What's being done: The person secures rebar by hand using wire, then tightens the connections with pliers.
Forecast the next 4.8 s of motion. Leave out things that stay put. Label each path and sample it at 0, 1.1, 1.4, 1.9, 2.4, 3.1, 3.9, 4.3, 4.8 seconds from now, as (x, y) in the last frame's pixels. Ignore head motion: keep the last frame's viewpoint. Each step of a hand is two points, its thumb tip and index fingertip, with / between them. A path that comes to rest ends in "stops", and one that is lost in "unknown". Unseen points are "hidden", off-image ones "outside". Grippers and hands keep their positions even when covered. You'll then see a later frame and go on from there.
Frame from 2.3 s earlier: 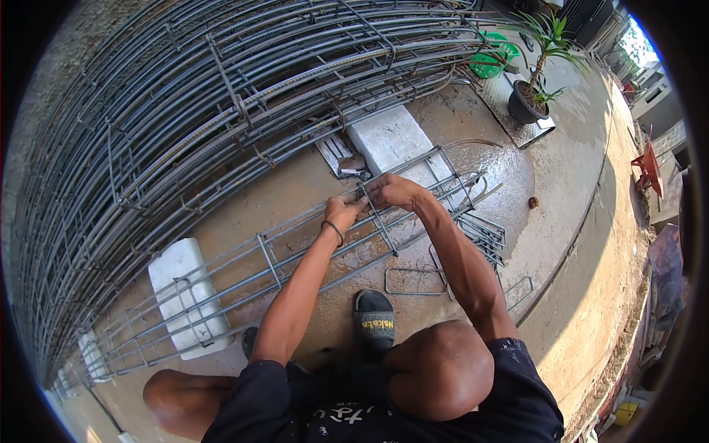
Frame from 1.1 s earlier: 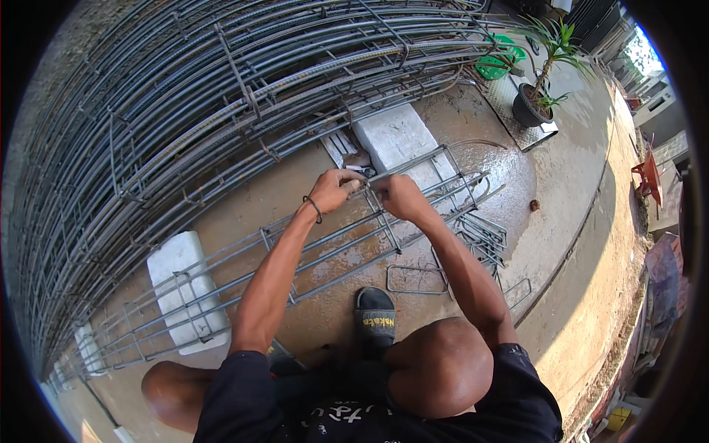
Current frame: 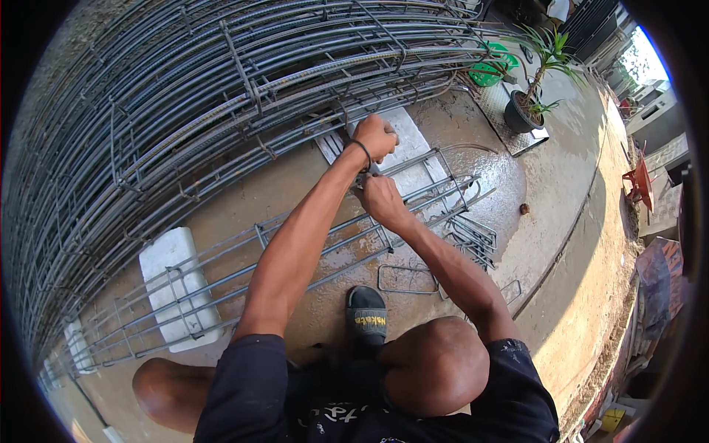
long-handled metal pliers: hidden hidden hidden hidden (459, 324) (459, 336) (447, 257) (426, 178) (396, 171)
thin tie wire: (372, 166) (362, 176) (362, 181) (360, 180) (353, 184) (354, 183) (365, 184) stops
left hand: (394, 136)/(394, 142) (374, 194)/(357, 181) (367, 190)/(356, 181) (373, 193)/(363, 178) (365, 192)/(352, 177) (366, 193)/(354, 176) (374, 195)/(363, 180) stops
right hand: (364, 189)/(367, 191) (368, 189)/(376, 179) (367, 178)/(373, 185) (376, 189)/(373, 183) (413, 193)/(417, 186) (467, 359)/(470, 348) (506, 359)/(500, 358) (462, 191)/(457, 164) (433, 169)/(416, 145)

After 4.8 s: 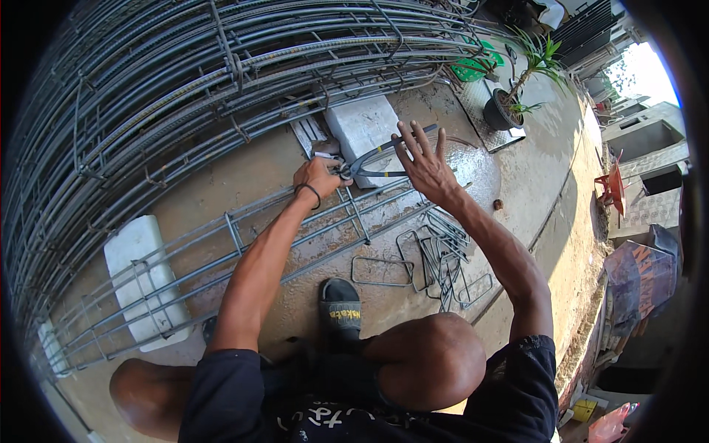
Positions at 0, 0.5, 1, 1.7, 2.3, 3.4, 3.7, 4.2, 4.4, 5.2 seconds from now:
long-handled metal pliers: (379, 163) (378, 164) (378, 181) (374, 203) (382, 166) (345, 211) (372, 211) (381, 148) (377, 139) (373, 152)
left hand: (350, 183)/(337, 166) (351, 183)/(337, 167) (350, 182)/(338, 164) (365, 171)/(379, 180) (373, 168)/(373, 174) (354, 172)/(358, 190) (370, 169)/(370, 179) (360, 137)/(371, 137) (342, 136)/(363, 142) (348, 184)/(335, 173)
right hand: (414, 162)/(398, 136) (405, 162)/(402, 149) (414, 204)/(402, 203) (393, 220)/(380, 215) (414, 166)/(419, 154) (350, 211)/(352, 221) (376, 226)/(384, 226) (416, 138)/(376, 142) (384, 134)/(382, 123) (397, 157)/(400, 153)

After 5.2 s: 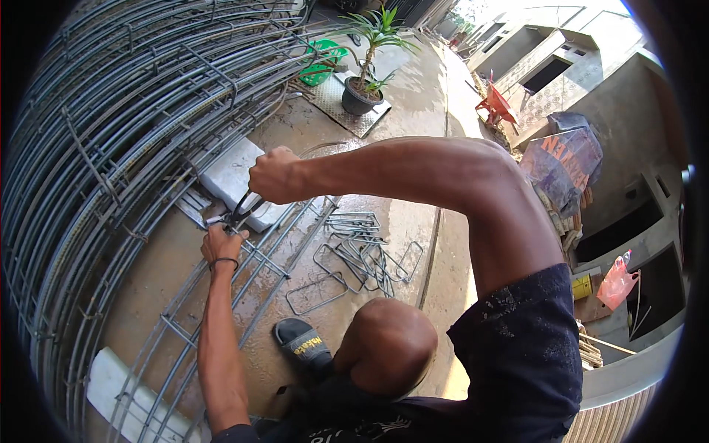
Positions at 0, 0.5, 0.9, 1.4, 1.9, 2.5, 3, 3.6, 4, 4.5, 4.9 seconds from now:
long-handled metal pliers: (248, 203) (270, 229) (269, 213) (259, 188) (256, 200) (259, 200) (263, 197) (244, 200) (256, 201) (236, 190) (252, 213)
left hand: (246, 235)/(231, 230) (252, 234)/(230, 220) (249, 237)/(233, 221) (247, 234)/(230, 216) (246, 235)/(231, 217) (246, 235)/(232, 209) (245, 235)/(232, 213) (242, 238)/(225, 225) (258, 237)/(233, 221) (256, 235)/(233, 218) (262, 233)/(234, 213)
right hand: (274, 192)/(276, 187) (292, 245)/(301, 248) (297, 213)/(296, 209) (285, 176)/(264, 167) (289, 181)/(263, 176) (293, 184)/(269, 166) (293, 185)/(278, 170) (265, 181)/(245, 172) (286, 184)/(287, 177) (252, 172)/(264, 169) (259, 219)/(285, 220)

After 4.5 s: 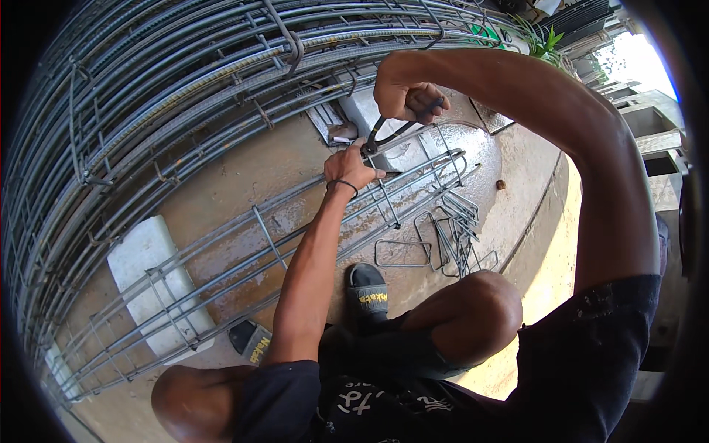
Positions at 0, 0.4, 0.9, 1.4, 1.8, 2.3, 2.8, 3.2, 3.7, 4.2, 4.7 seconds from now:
long-handled metal pliers: (394, 126) (396, 154) (398, 170) (408, 174) (414, 171) (401, 141) (416, 152) (414, 147) (426, 152) (409, 139) (407, 160)
left hand: (381, 176)/(364, 149) (389, 176)/(368, 145) (386, 177)/(359, 132) (394, 160)/(392, 170) (392, 142)/(402, 153) (385, 127)/(397, 132) (385, 128)/(391, 142) (391, 125)/(396, 136) (393, 129)/(403, 134) (392, 126)/(394, 136) (390, 127)/(399, 133)
right hand: (419, 118)/(430, 122) (409, 163)/(435, 177) (421, 195)/(434, 207) (429, 198)/(436, 204) (437, 193)/(445, 190) (436, 145)/(440, 138) (444, 168)/(449, 162) (448, 142)/(439, 123) (454, 157)/(458, 156) (432, 136)/(414, 119) (430, 178)/(432, 178)

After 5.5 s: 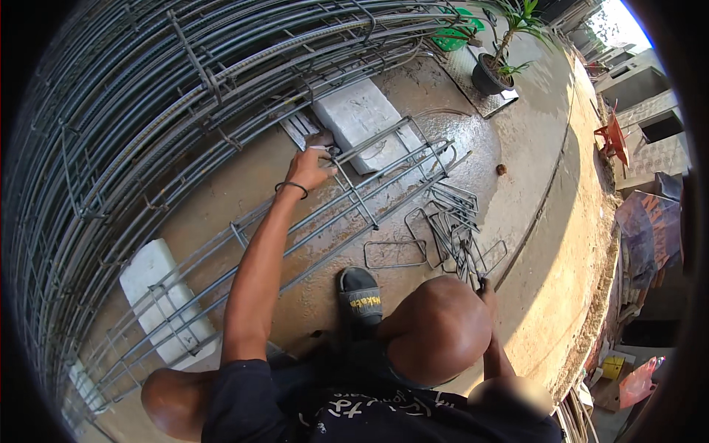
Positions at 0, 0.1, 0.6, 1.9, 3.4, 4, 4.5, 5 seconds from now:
long rectangular rebar cage: (253, 249) (253, 249) (253, 249) (262, 262) (234, 227) stops
left hand: (337, 170)/(329, 155) (338, 172)/(332, 159) (337, 167)/(331, 157) (284, 196)/(271, 195) (286, 202)/(280, 206) (290, 211)/(286, 214) (288, 213)/(285, 208) (284, 219)/(283, 212)
right hand: (474, 293)/(481, 277) (466, 294)/(480, 276) (391, 217)/(386, 223) (393, 211)/(387, 219) (368, 176)/(362, 184) (374, 171)/(368, 178) (392, 144)/(394, 148) (399, 143)/(405, 146)

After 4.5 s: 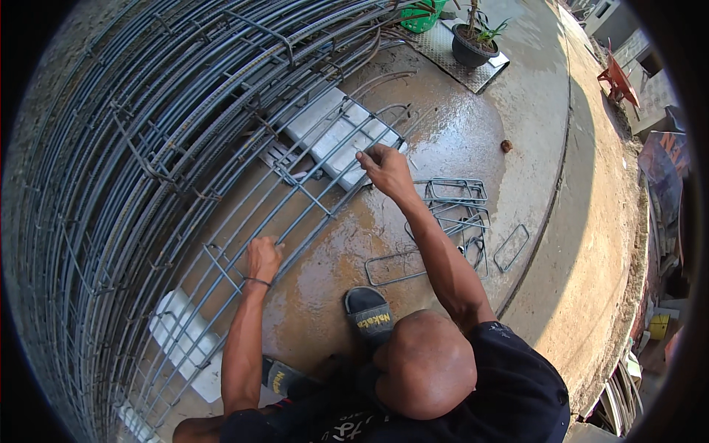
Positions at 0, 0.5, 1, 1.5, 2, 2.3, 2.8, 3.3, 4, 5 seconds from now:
left hand: (280, 245)/(277, 241) (276, 253)/(274, 246) (269, 262)/(267, 259) (263, 260)/(260, 258) (258, 267)/(258, 260) (265, 269)/(264, 264) (274, 264)/(269, 260) (262, 276)/(262, 271) (255, 272)/(255, 272) (265, 256)/(264, 250)
right hand: (359, 156)/(366, 158) (373, 150)/(382, 151) (377, 137)/(389, 131) (364, 134)/(383, 127) (364, 136)/(373, 129) (372, 145)/(381, 134) (366, 148)/(371, 146) (361, 154)/(373, 152) (348, 160)/(355, 158) (381, 162)/(382, 154)

